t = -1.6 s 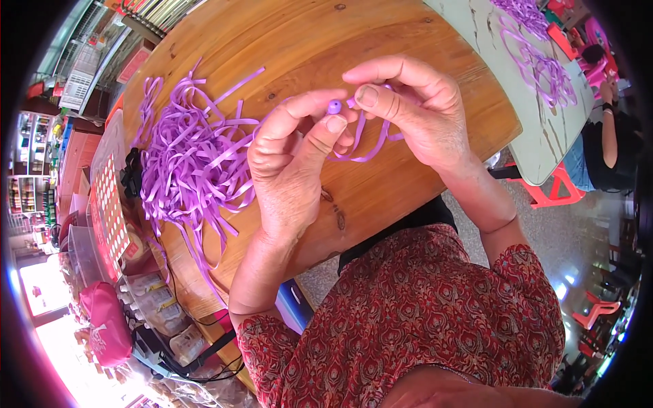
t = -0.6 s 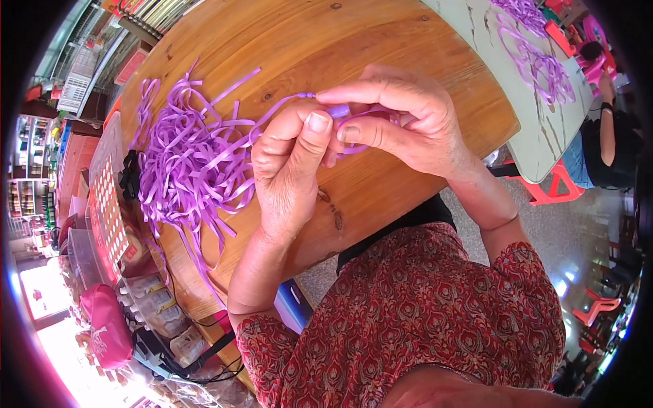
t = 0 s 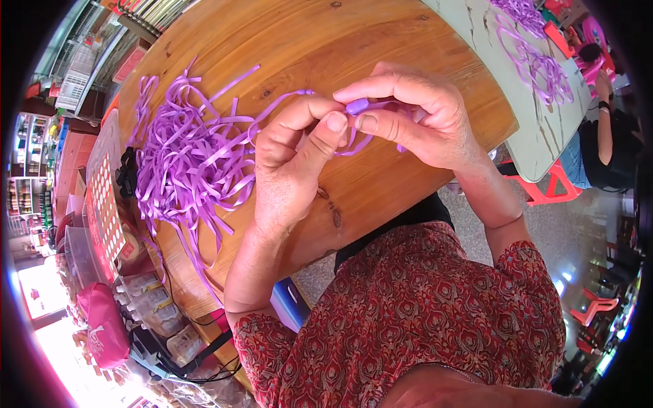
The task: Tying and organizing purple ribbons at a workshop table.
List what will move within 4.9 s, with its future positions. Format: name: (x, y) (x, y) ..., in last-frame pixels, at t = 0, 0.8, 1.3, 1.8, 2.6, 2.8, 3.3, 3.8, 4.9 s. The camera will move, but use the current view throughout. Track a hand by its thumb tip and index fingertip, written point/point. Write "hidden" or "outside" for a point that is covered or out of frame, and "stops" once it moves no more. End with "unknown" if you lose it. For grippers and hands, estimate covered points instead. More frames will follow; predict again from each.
purple ribbon: (359, 145) (356, 156) (361, 141) (361, 138) (358, 186) (354, 188) (358, 193) stops
purple barrel clasp: (356, 106) (358, 120) (358, 106) (355, 112) (357, 126) (353, 130) (357, 124) (364, 141) (345, 119)
left hand: (336, 115)/(347, 124) (341, 116)/(351, 129) (351, 126)/(347, 120) (348, 123)/(343, 104) (344, 136)/(342, 116) (333, 134)/(338, 121) (340, 130)/(342, 118) (356, 138)/(364, 132) (331, 120)/(350, 116)
right hand: (361, 128)/(340, 96) (358, 135)/(350, 111) (367, 118)/(352, 86) (369, 120)/(354, 94) (364, 137)/(359, 107) (359, 142)/(359, 117) (366, 144)/(366, 111) (388, 148)/(375, 125) (401, 81)/(397, 69)

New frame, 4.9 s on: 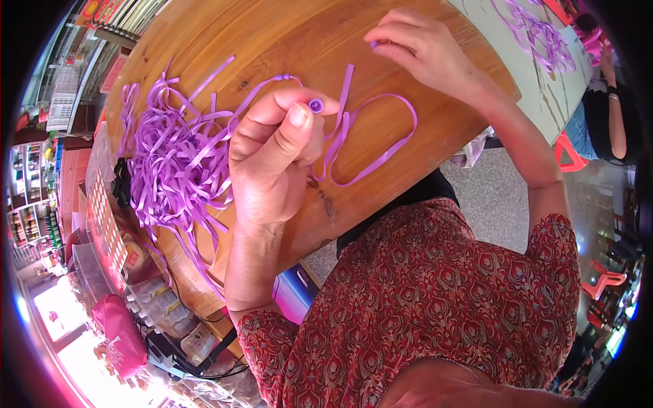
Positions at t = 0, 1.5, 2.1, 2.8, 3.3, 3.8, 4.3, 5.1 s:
purple ribbon: (372, 166) (382, 120) (372, 121) (401, 176) (393, 170) (394, 169) (389, 166) (370, 134)
purple barrel clasp: (316, 105) (277, 83) (288, 81) hidden hidden hidden hidden hidden
small purple clasp plug: (373, 45) (377, 28) stops
left hand: (300, 109)/(323, 101) (266, 90)/(264, 74) (282, 90)/(281, 71) (356, 116)/(365, 107) (369, 139)/(374, 132) (382, 141)/(391, 136) (367, 139)/(366, 135) (289, 112)/(286, 80)
right hand: (384, 54)/(378, 41) (400, 70)/(390, 60) (406, 79)/(393, 65) (417, 91)/(406, 63) (407, 134)/(392, 113) (407, 142)/(397, 121) (409, 128)/(394, 116) (394, 46)/(386, 36)

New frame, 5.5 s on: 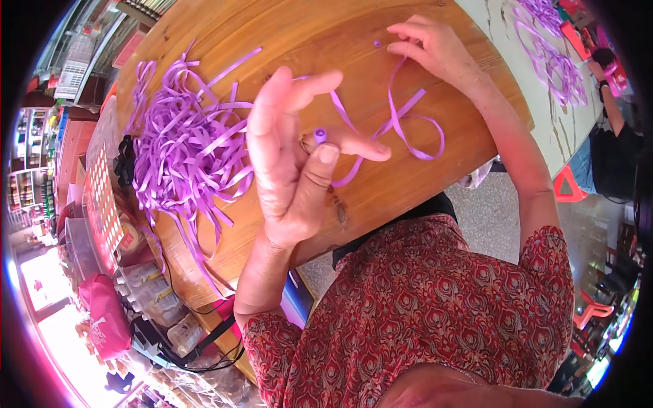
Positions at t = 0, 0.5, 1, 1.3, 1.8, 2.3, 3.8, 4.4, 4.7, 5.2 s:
purple ribbon: (403, 138) (402, 144) (402, 144) (402, 144) (402, 144) (402, 144) (402, 144) (402, 144) (401, 146) (384, 149)
purple barrel clasp: (319, 135) (343, 140) (304, 116) (347, 110) (350, 120) (353, 126) (352, 120) (330, 112) (331, 109) (338, 110)
small purple clasp plug: (377, 43) (370, 56) (359, 77) (350, 109) hidden hidden hidden hidden hidden hidden
left hand: (336, 145)/(277, 67) (351, 147)/(301, 73) (317, 115)/(316, 94) (330, 118)/(337, 104) (338, 124)/(347, 108) (339, 129)/(348, 112) (339, 127)/(349, 110) (329, 120)/(327, 107) (333, 117)/(327, 102) (338, 120)/(331, 102)
right hand: (397, 44)/(396, 28) (366, 54)/(363, 46) (368, 79)/(347, 52) (360, 118)/(338, 87) (362, 117)/(341, 86) (364, 131)/(348, 114) (362, 123)/(352, 109) (414, 12)/(417, 10) (404, 49)/(421, 49) (379, 47)/(376, 45)

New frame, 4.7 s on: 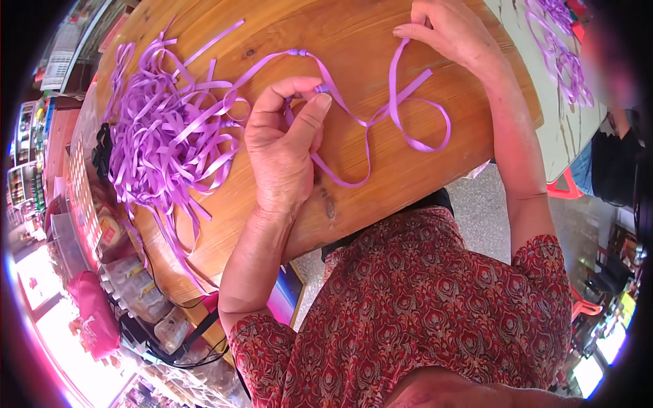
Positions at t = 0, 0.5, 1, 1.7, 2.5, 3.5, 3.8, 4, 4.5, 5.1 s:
purple ribbon: (403, 135) (387, 136) (385, 149) (373, 143) (357, 145) (352, 133) (359, 117) (286, 39) (200, 53) (262, 116)
purple barrel clasp: (321, 89) (329, 90) (334, 88) (321, 74) hidden hidden hidden hidden hidden hidden
left hand: (324, 98)/(317, 80) (329, 101)/(322, 81) (337, 99)/(328, 84) (320, 85)/(312, 67) (303, 72)/(320, 71) (277, 49)/(280, 53) (280, 43)/(281, 47) (248, 39)/(250, 44) (117, 106)/(121, 106) (205, 78)/(203, 66)
right hand: (409, 26)/(428, 27) (382, 20)/(379, 18) (357, 67)/(329, 41) (334, 74)/(325, 66) (326, 84)/(315, 61) (333, 50)/(317, 40) (347, 27)/(333, 30) (368, 4)/(355, 4) outside (241, 85)/(216, 71)

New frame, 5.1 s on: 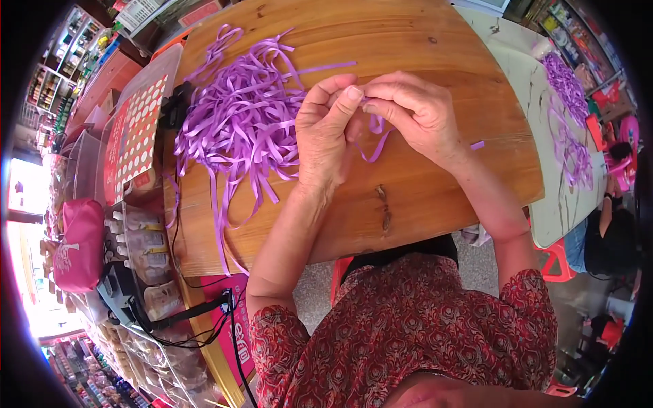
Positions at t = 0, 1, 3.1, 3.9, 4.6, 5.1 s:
purple ribbon: (377, 133) (387, 132) (377, 66) (220, 36) (219, 43) (223, 44)
purple ribbon with clasp: (377, 101) (377, 101) (377, 101) (377, 101) (395, 111) (395, 107)
left hand: (354, 90)/(350, 82) (373, 107)/(366, 87) (387, 65)/(391, 68) (243, 34)/(255, 37) (210, 47)/(205, 48) (215, 53)/(209, 49)
right hand: (373, 107)/(365, 90) (387, 97)/(377, 92) (368, 39)/(347, 33) (411, 132)/(404, 120) (423, 163)/(419, 151) (415, 143)/(413, 132)

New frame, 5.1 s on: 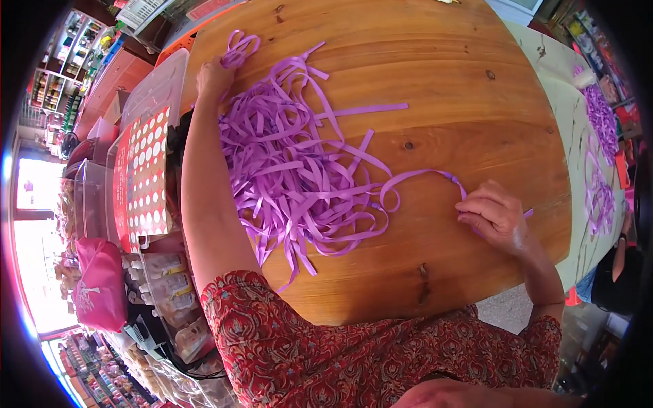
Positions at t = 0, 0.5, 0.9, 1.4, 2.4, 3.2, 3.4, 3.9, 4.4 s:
purple ribbon: (237, 51) (206, 50) (190, 46) (230, 59) hidden (216, 75) stops
small purple ribbon bundle: (242, 47) (213, 60) (209, 60) (228, 68) hidden (210, 86) stops
left hand: (228, 64)/(220, 58) (193, 49)/(187, 53) (180, 34)/(173, 37) (223, 63)/(217, 61) (235, 42)/(231, 31) (459, 265)/(461, 253) (457, 267)/(460, 255) (445, 264)/(452, 253) (445, 240)/(464, 228)
right hand: (464, 217)/(465, 208) (465, 201)/(466, 191) (464, 202)/(464, 191) (462, 206)/(464, 194) (325, 70)/(315, 63) (241, 78)/(235, 73) (259, 60)/(257, 57) (449, 141)/(443, 131) (454, 184)/(456, 170)

